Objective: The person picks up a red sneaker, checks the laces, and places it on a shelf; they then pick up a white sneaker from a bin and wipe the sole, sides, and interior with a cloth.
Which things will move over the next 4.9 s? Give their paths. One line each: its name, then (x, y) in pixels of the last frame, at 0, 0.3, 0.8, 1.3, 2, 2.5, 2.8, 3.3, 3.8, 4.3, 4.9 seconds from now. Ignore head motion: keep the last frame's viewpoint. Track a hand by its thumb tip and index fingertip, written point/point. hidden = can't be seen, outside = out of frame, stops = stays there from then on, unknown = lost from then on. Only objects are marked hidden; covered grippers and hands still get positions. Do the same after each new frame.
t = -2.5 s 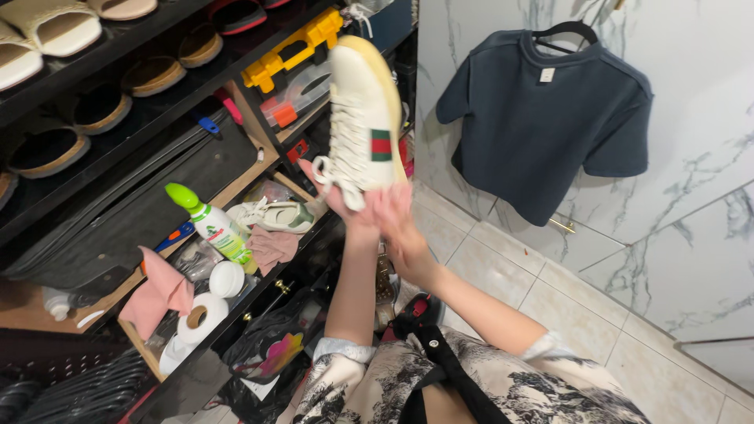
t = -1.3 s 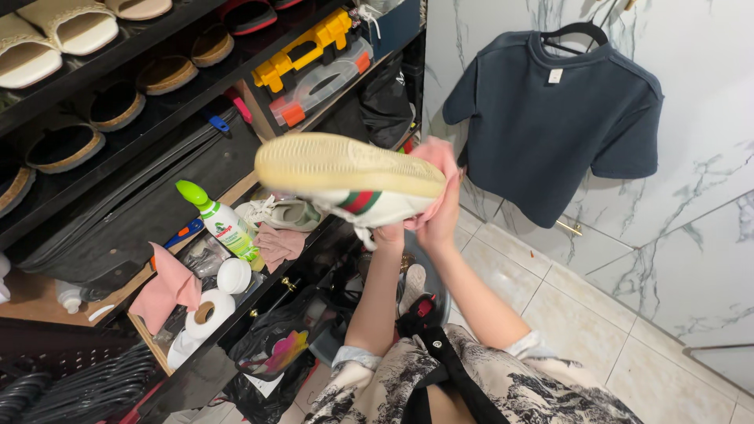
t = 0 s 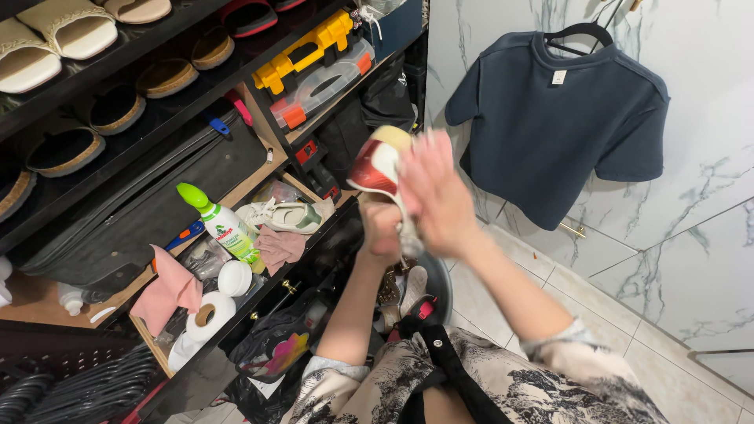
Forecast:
white sneaker with green and red stripe: (383, 174) (386, 174) (429, 260) (416, 235) (375, 194) (374, 200) (390, 214) (397, 233) (424, 206) (416, 158) (414, 158)
pink cleaning cloth: (415, 167) (403, 167) (413, 159) (425, 159) (418, 293) (488, 226) (495, 178) (441, 146) (465, 182) (433, 209) (472, 101)
left hand: (413, 220)/(409, 220) (375, 223)/(419, 203) (465, 247)/(442, 218) (441, 232)/(419, 233) (318, 163)/(345, 157) (339, 175)/(370, 168) (351, 179)/(380, 169) (359, 212)/(391, 201) (396, 173)/(427, 164) (367, 171)/(405, 151) (395, 195)/(411, 176)
right hand: (409, 194)/(401, 162) (400, 207)/(387, 166) (411, 200)/(392, 177) (429, 194)/(412, 181) (452, 310)/(438, 306) (537, 200)/(508, 245) (537, 164)/(495, 160) (468, 129)/(429, 152) (439, 174)/(443, 155) (438, 180)/(430, 160) (465, 138)/(480, 90)

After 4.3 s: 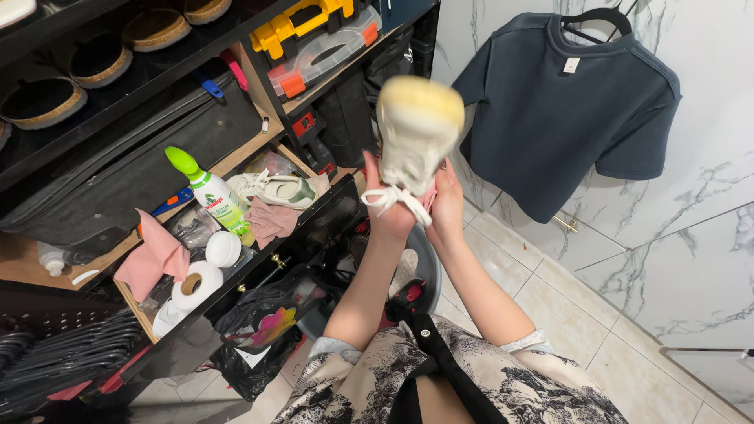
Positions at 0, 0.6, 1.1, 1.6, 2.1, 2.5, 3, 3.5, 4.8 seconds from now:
white sneaker with green and red stripe: (415, 144) (413, 143) (415, 163) (403, 182) (401, 172) (396, 178) (408, 182) (422, 168) (368, 122)
pink cleaning cloth: (429, 198) (478, 86) (438, 132) (476, 122) (406, 190) (421, 176) (421, 199) (500, 142) (390, 208)
left hand: (362, 154)/(404, 136) (390, 182)/(409, 162) (380, 191)/(419, 188) (417, 224)/(427, 199) (450, 239)/(443, 211) (439, 235)/(432, 209) (443, 242)/(443, 215) (417, 223)/(415, 202) (346, 173)/(354, 152)
right hand: (437, 168)/(430, 146) (467, 126)/(489, 74) (435, 172)/(418, 168) (489, 133)/(475, 105) (419, 202)/(410, 190) (422, 193)/(427, 193) (426, 216)/(423, 198) (489, 166)/(495, 138) (405, 213)/(402, 191)

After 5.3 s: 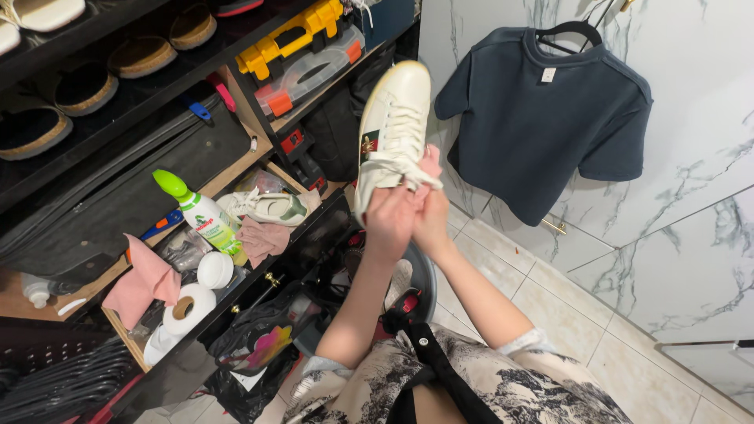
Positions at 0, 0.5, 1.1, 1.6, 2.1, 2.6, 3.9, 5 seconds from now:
white sneaker with green and red stripe: (392, 139) (415, 134) (392, 142) (391, 141) (380, 144) (372, 147) (324, 182) (351, 171)
pink cleaning cloth: (426, 174) (458, 167) (511, 159) (478, 255) (433, 250) (426, 248) (458, 205) (434, 198)
small white sticker label: hidden hidden (404, 203) (406, 211) (393, 211) (385, 210) (412, 204) hidden
left hand: (403, 186)/(408, 164) (360, 193)/(356, 167) (358, 170)/(399, 154) (357, 171)/(399, 155) (347, 172)/(387, 160) (340, 175)/(379, 161) (294, 207)/(340, 186) (325, 189)/(357, 171)
right hand: (400, 192)/(411, 169) (452, 163)/(446, 151) (510, 151)/(562, 119) (460, 220)/(450, 197) (406, 217)/(418, 214) (400, 217)/(413, 212) (441, 200)/(445, 198) (445, 190)/(432, 168)

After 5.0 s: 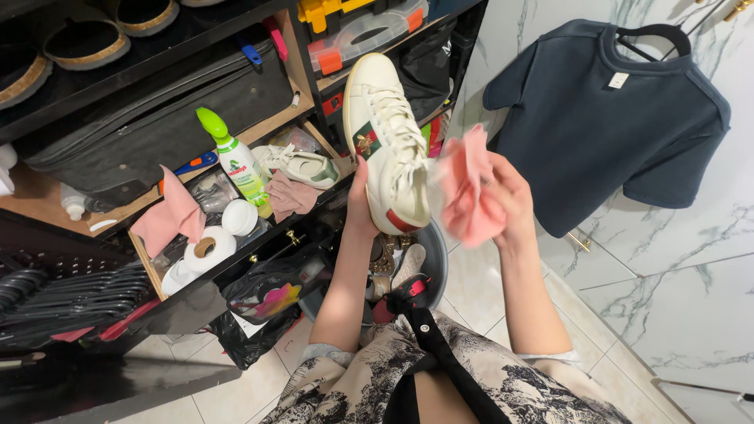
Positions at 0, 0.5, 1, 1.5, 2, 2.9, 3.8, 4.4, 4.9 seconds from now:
white sneaker with green and red stripe: (386, 144) (417, 139) (427, 135) (430, 134) (416, 109) (439, 117) (418, 94) (426, 87) (432, 89)
pink cleaning cloth: (469, 188) (441, 212) (451, 204) (436, 180) (421, 158) hidden (414, 168) (424, 186) (433, 201)
left hand: (357, 158)/(392, 145) (389, 155)/(426, 146) (399, 156)/(431, 146) (390, 157)/(435, 153) (372, 119)/(429, 113) (411, 123)/(436, 114) (386, 110)/(417, 104) (395, 101)/(414, 97) (400, 117)/(412, 105)
right hand: (484, 182)/(474, 156) (461, 202)/(442, 172) (467, 191)/(470, 173) (410, 227)/(418, 205) (431, 223)/(425, 180) (413, 120)/(420, 102) (429, 179)/(410, 168) (427, 178)/(418, 152) (448, 192)/(426, 186)

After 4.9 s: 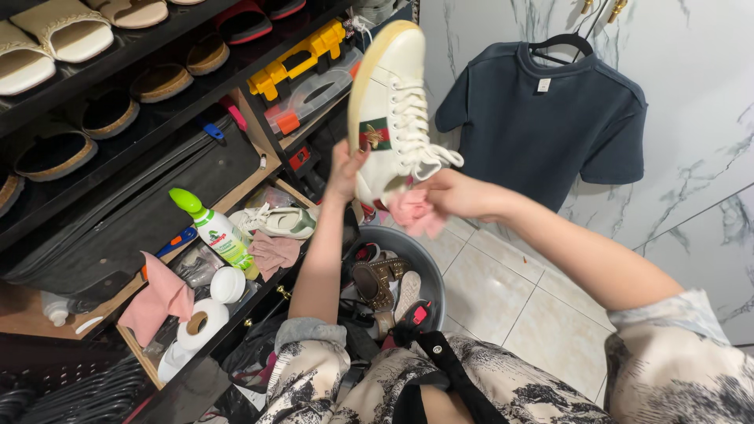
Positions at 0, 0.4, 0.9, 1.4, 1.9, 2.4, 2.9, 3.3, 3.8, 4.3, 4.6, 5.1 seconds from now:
white sneaker with green and red stripe: (390, 115) (352, 120) (363, 121) (374, 114) (403, 118) (398, 125) (393, 138) (387, 147) (390, 141) (402, 137) (404, 143) (393, 138)
pink cleaning cloth: (416, 211) (459, 191) (470, 154) (422, 202) (396, 179) (427, 184) (434, 197) (472, 196) (453, 192) (437, 191) (432, 188) (441, 206)
left hand: (369, 145)/(376, 133) (318, 139)/(352, 119) (329, 133)/(379, 119) (338, 135)/(383, 118) (371, 133)/(407, 123) (377, 159)/(388, 147) (379, 177)/(396, 159) (358, 169)/(388, 153) (365, 166)/(394, 147) (376, 161)/(406, 146) (376, 162)/(408, 145) (374, 172)/(399, 152)
right hand: (427, 199)/(407, 199) (490, 164)/(467, 165) (471, 169)/(473, 161) (432, 236)/(432, 188) (379, 220)/(406, 194) (411, 199)/(415, 196) (437, 168)/(422, 148) (490, 204)/(473, 184) (461, 198)/(456, 162) (435, 191)/(429, 174) (427, 194)/(430, 182) (445, 199)/(440, 174)

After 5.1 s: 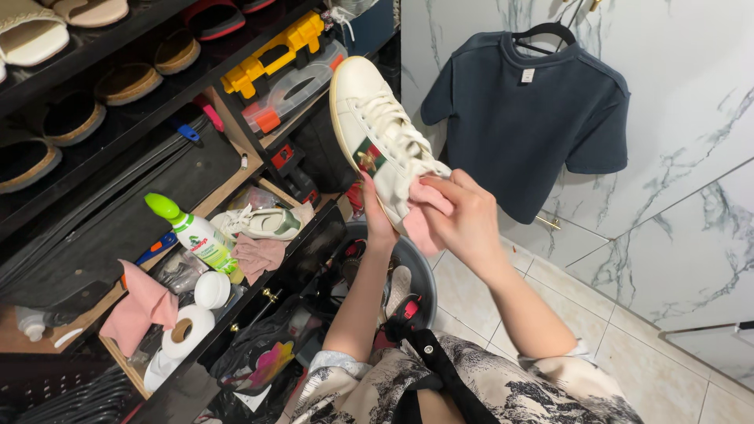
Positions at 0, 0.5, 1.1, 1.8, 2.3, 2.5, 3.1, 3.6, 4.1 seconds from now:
pink cleaning cloth: (426, 212) (478, 202) (436, 165) (437, 166) (449, 172) (430, 196) (477, 170) (471, 167) (425, 167)
left hand: (360, 176)/(385, 156) (344, 174)/(375, 152) (356, 175)/(385, 156) (359, 179)/(381, 158) (379, 192)/(376, 177) (353, 174)/(380, 155) (349, 165)/(385, 147) (378, 175)/(395, 159) (359, 157)/(397, 149)
right hand: (431, 204)/(425, 180) (515, 178)/(498, 183) (407, 226)/(406, 179) (388, 222)/(387, 181) (408, 208)/(418, 167) (414, 225)/(402, 214) (455, 231)/(451, 197) (416, 201)/(411, 160) (432, 212)/(418, 206)

